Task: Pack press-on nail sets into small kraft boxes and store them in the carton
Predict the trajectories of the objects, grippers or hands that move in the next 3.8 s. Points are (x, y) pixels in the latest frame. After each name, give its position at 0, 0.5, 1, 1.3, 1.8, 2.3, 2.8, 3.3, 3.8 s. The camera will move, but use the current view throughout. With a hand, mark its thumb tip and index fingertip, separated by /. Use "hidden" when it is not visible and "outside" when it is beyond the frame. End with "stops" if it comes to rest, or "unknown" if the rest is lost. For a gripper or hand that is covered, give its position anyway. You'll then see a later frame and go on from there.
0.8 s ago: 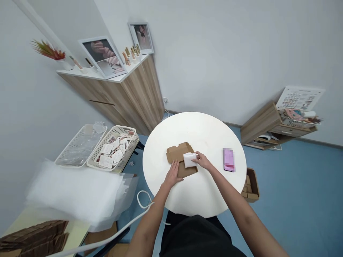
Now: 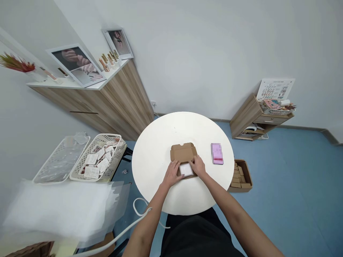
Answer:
small kraft box: (184, 160) (185, 161) (187, 165) (188, 168) (188, 173) (187, 167) (186, 165) stops
right hand: (191, 160)/(192, 161) (194, 149)/(194, 148) (197, 156)/(193, 154) (202, 170)/(194, 163) (203, 182)/(196, 168) (199, 168)/(196, 161) (195, 162)/(194, 163) (196, 161)/(194, 161) (197, 163)/(193, 156)

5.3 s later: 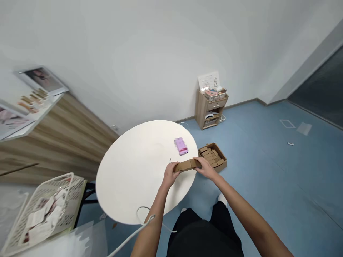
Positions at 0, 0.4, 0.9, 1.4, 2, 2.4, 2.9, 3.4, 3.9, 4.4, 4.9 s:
small kraft box: (187, 165) (231, 156) (229, 150) (221, 160) (221, 159) hidden hidden hidden hidden hidden hidden
left hand: (181, 171)/(181, 164) (224, 161)/(222, 154) (227, 166)/(223, 160) (220, 169)/(218, 162) (222, 166)/(220, 161) (217, 159)/(217, 156) (178, 226)/(177, 217) outside outside outside outside
right hand: (195, 167)/(192, 159) (240, 158)/(235, 152) (236, 150)/(229, 148) (223, 157)/(218, 156) (224, 157)/(220, 155) (223, 154)/(218, 155) (188, 189)/(183, 191) outside (38, 238)/(40, 235) (19, 214)/(9, 208) (9, 216)/(7, 213)

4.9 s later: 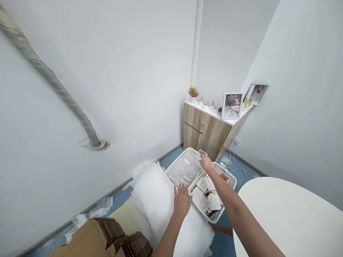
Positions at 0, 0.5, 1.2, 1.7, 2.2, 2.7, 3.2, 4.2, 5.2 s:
clear plastic hinged case: (199, 158) (209, 177) outside outside outside outside outside stops
card of dark press-on nails: hidden hidden hidden hidden hidden hidden hidden (213, 197) outside
left hand: (191, 194)/(189, 186) (211, 176)/(205, 168) outside outside outside outside (227, 220)/(222, 208) (219, 217)/(211, 201) outside
right hand: (201, 161)/(199, 156) (214, 181)/(212, 176) outside outside outside outside (253, 224)/(248, 217) (217, 200)/(214, 197) outside

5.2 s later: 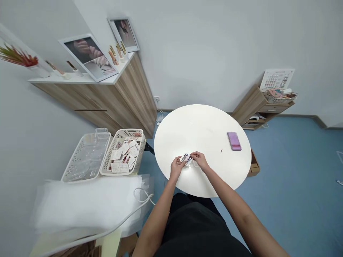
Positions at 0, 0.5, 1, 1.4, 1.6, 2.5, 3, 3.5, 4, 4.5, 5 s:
clear plastic hinged case: (189, 163) (189, 163) (194, 160) (194, 160) (194, 160) (195, 161) (195, 161) (196, 147) stops
card of dark press-on nails: (186, 158) (188, 162) (189, 162) (189, 161) (190, 162) (195, 161) (195, 161) (195, 147) stops
left hand: (185, 160)/(182, 157) (185, 162)/(185, 164) (186, 165)/(187, 161) (190, 169)/(191, 162) (190, 169)/(189, 160) (190, 173)/(194, 163) (192, 173)/(190, 160) (193, 174)/(186, 158) (188, 168)/(183, 160) (121, 217)/(118, 208) (116, 220)/(116, 213)
right hand: (190, 155)/(190, 155) (196, 155)/(193, 156) (206, 160)/(203, 157) (203, 160)/(202, 158) (202, 157)/(200, 156) (199, 168)/(192, 162) (197, 166)/(193, 160) (197, 151)/(195, 147) (185, 154)/(183, 150) (141, 195)/(136, 193) (124, 210)/(120, 208)

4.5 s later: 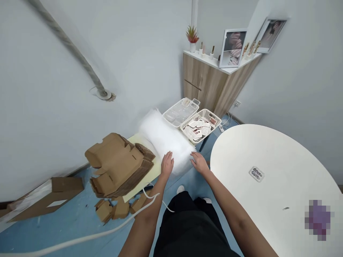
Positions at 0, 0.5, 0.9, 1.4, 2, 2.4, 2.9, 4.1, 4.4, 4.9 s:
white foam wrapping sheet: (166, 140) (166, 140) (161, 139) (161, 139) (178, 142) (232, 166) (231, 171) (256, 167) (242, 163) (236, 159)
left hand: (173, 158)/(174, 152) (168, 158)/(170, 154) (166, 157)/(169, 156) (164, 154)/(165, 154) (194, 166)/(199, 161) (234, 191)/(236, 192) (229, 186)/(234, 183) (235, 165)/(241, 165) (220, 170)/(227, 167) (222, 174)/(227, 167)
right hand: (191, 159)/(189, 155) (177, 157)/(175, 153) (177, 157)/(174, 152) (175, 157)/(173, 150) (213, 161)/(208, 160) (258, 200)/(252, 196) (260, 197)/(258, 195) (278, 196)/(276, 190) (255, 195)/(250, 188) (243, 191)/(239, 186)

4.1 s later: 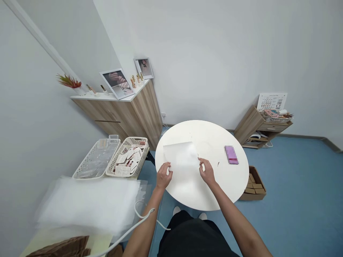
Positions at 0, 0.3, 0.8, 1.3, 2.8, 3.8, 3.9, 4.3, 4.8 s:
clear plastic hinged case: (195, 158) (195, 158) (195, 158) (194, 156) (210, 161) (210, 161) (210, 161) (210, 162) (211, 166)
card of dark press-on nails: (195, 158) (195, 158) (195, 158) (194, 156) (204, 165) hidden hidden hidden hidden
white foam wrapping sheet: (182, 159) (179, 161) (177, 161) (179, 158) (179, 158) (203, 158) (203, 158) (203, 158) (202, 161)
left hand: (168, 170)/(172, 166) (168, 182)/(172, 174) (175, 182)/(176, 173) (184, 179)/(181, 170) (199, 183)/(200, 177) (200, 171)/(202, 167) (203, 175)/(207, 170) (201, 174)/(204, 166) (202, 176)/(205, 171)
right hand: (202, 167)/(199, 164) (198, 177)/(194, 175) (194, 180)/(190, 179) (197, 163)/(195, 155) (210, 174)/(208, 167) (213, 167)/(213, 169) (212, 167)/(213, 169) (210, 172)/(206, 166) (212, 174)/(207, 171)

